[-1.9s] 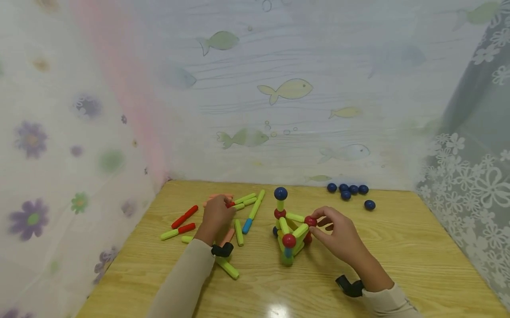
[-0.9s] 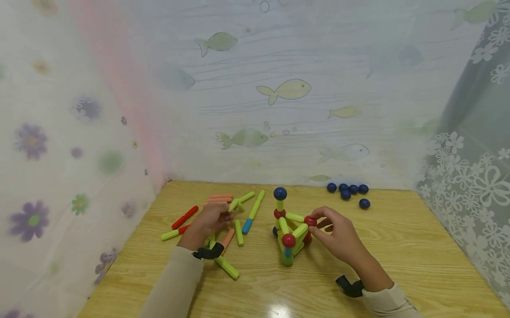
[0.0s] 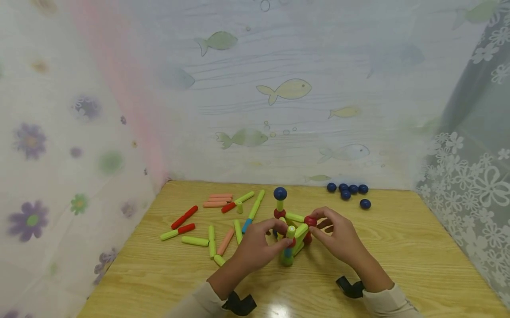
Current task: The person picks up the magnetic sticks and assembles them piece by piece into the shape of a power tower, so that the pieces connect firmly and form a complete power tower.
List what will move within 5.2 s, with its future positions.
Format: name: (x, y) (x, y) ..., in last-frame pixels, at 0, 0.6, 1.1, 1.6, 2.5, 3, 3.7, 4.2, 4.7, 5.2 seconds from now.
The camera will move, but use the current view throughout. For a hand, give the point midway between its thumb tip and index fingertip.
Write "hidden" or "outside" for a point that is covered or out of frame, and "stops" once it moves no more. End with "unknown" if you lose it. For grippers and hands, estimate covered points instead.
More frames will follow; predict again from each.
short lime green stick: (291, 232) (291, 232) (290, 232) (290, 232) (290, 234) (275, 207) (273, 202) stops
short lime green stick: (240, 208) (240, 208) (240, 208) (240, 208) (240, 208) (239, 206) (239, 204) (266, 201) (288, 227) (283, 231)
dark blue magnetic ball: (365, 204) (366, 204) (366, 204) (338, 199) (291, 223) (274, 196) (272, 190) stops
left hand: (289, 235) (291, 240) (291, 237) (291, 237) (290, 238) (262, 212) (240, 204) (269, 203) (289, 228) (289, 235)
right hand: (306, 222) (343, 200) (359, 201) (334, 197) (297, 221) (299, 231) (283, 242) (298, 232) (312, 223) (340, 200)

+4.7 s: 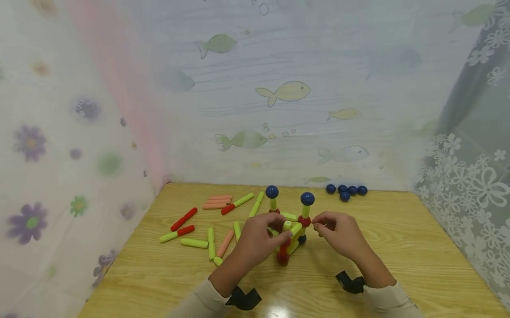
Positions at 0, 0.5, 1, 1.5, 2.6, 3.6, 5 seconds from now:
short lime green stick: (273, 204) (273, 204) (278, 202) (278, 202) (278, 203) (289, 194) (289, 194)
short lime green stick: (287, 228) (285, 230) (288, 229) (288, 229) (288, 232) (279, 218) hidden
dark blue magnetic ball: (272, 192) (272, 191) (277, 190) (277, 190) (277, 190) (289, 181) (289, 182)
dark blue magnetic ball: (344, 196) (344, 196) (344, 200) (334, 200) (288, 220) (279, 206) (275, 205)
long lime green stick: (237, 231) (237, 231) (237, 231) (237, 231) (237, 231) (239, 232) (294, 220)
left hand: (288, 230) (288, 236) (291, 236) (290, 235) (289, 236) (238, 238) (290, 220)
right hand: (311, 224) (339, 201) (340, 199) (333, 198) (320, 205) (308, 227) (307, 228)

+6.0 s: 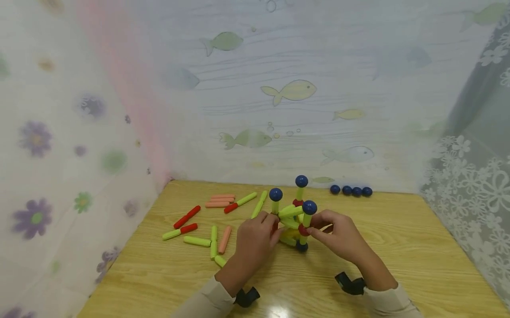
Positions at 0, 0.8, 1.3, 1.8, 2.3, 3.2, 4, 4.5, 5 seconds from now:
short lime green stick: (300, 193) (317, 213) (317, 214) (317, 213) (316, 213) (317, 213) (312, 217) (309, 217) (308, 218)
short lime green stick: (275, 207) (295, 192) stops
dark blue magnetic ball: (301, 181) (321, 201) (321, 202) (321, 202) (321, 202) (321, 202) (316, 206) (313, 206) (311, 207)
dark blue magnetic ball: (276, 194) (297, 181) stops
long lime green stick: (291, 212) (290, 213) hidden hidden hidden hidden (291, 201) stops
long peach stick: (225, 239) (225, 239) (225, 239) (225, 239) (225, 239) (293, 226) (299, 213) (295, 212) (294, 212)
short lime green stick: (214, 233) (214, 233) (214, 231) (217, 216) (222, 222) stops
left hand: (280, 229) (277, 223) (213, 239) (216, 224) (220, 229) (291, 226) (294, 212) (292, 212) (285, 221)
right hand: (304, 227) (309, 217) (308, 220) (308, 220) (308, 219) (308, 221) (302, 219) (303, 226) (301, 227)

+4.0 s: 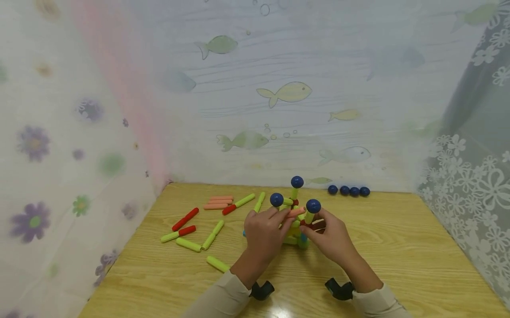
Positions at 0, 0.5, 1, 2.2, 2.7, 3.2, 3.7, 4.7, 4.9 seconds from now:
short lime green stick: (309, 217) (306, 217) (305, 218) (276, 213) stops
short lime green stick: (295, 193) (295, 193) (295, 194) (310, 215) stops
dark blue magnetic ball: (313, 206) (310, 207) (307, 207) (276, 201) stops
dark blue magnetic ball: (297, 182) (297, 182) (297, 182) (314, 203) stops
long lime green stick: (288, 201) (287, 201) (287, 201) (298, 201) (298, 201) (297, 201) stops
long peach stick: (295, 213) (291, 212) (290, 212) (285, 202) (285, 202) (285, 203) (285, 202) (285, 202) hidden
long lime green stick: (188, 244) (188, 244) (188, 244) hidden (194, 246) (264, 227) (294, 218) (291, 213) (290, 212)
left hand: (291, 213) (289, 212) (282, 222) (204, 237) (199, 248) (266, 230) (290, 221) (275, 220) (275, 220)

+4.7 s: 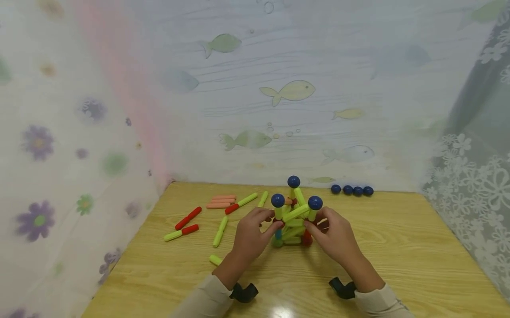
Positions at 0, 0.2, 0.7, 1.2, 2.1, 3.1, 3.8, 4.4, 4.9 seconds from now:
short lime green stick: (312, 215) (312, 214) (312, 215) (312, 215) (312, 214) (312, 214) (282, 216) (277, 215) (277, 214)
dark blue magnetic ball: (277, 201) (280, 201) (280, 201) (280, 201) hidden (280, 201) (295, 182) stops
dark blue magnetic ball: (315, 203) (315, 202) (315, 202) (315, 202) (315, 203) (315, 203) (282, 203) (277, 203) (277, 203)
long lime green stick: (300, 197) (299, 197) (300, 197) (300, 197) (300, 198) (298, 194) (299, 213) (293, 215) (293, 215)
long peach stick: (288, 201) hidden hidden hidden hidden hidden (301, 196) stops
long lime green stick: (296, 213) (295, 212) (295, 212) (295, 213) (296, 214) (296, 214) (291, 211) (286, 210) (285, 210)
short lime green stick: (218, 238) (218, 238) (218, 238) (218, 236) (294, 189) (299, 202) (289, 193) stops
short lime green stick: (223, 224) (223, 224) (223, 224) (223, 224) (223, 224) (223, 224) (223, 224) (228, 225) (268, 187)
left hand: (278, 220) (278, 219) (217, 241) (220, 234) (291, 188) (280, 210) (288, 218) (228, 223) (264, 189)
right hand: (305, 222) (305, 223) (306, 223) (305, 224) (306, 222) (306, 224) (310, 232) (305, 233) (305, 235)

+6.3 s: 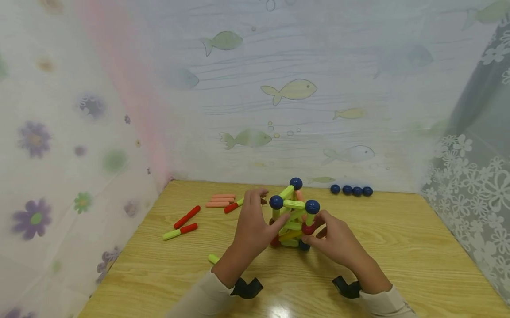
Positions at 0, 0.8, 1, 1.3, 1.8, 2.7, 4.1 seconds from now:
dark blue magnetic ball: (296, 184) (316, 198) (319, 201) (317, 204) stops
dark blue magnetic ball: (276, 202) (283, 190) (288, 187) (297, 182) stops
long peach stick: (299, 195) (306, 215) (305, 219) (298, 215) stops
short lime green stick: (287, 193) (299, 193) (304, 194) stops
short lime green stick: (294, 204) (288, 202) (289, 200) (291, 192) stops
short lime green stick: hidden hidden hidden hidden (256, 213) hidden (300, 202)
short light blue stick: hidden hidden hidden hidden (250, 228) (259, 239) (259, 239)
long lime green stick: (262, 200) (262, 200) (262, 200) (262, 200) (262, 200) (248, 213) hidden
left hand: (280, 204) (288, 217) (286, 217) (266, 213) (254, 217) (240, 225) (295, 203)
right hand: (304, 232) (309, 233) (311, 224) (310, 229) stops

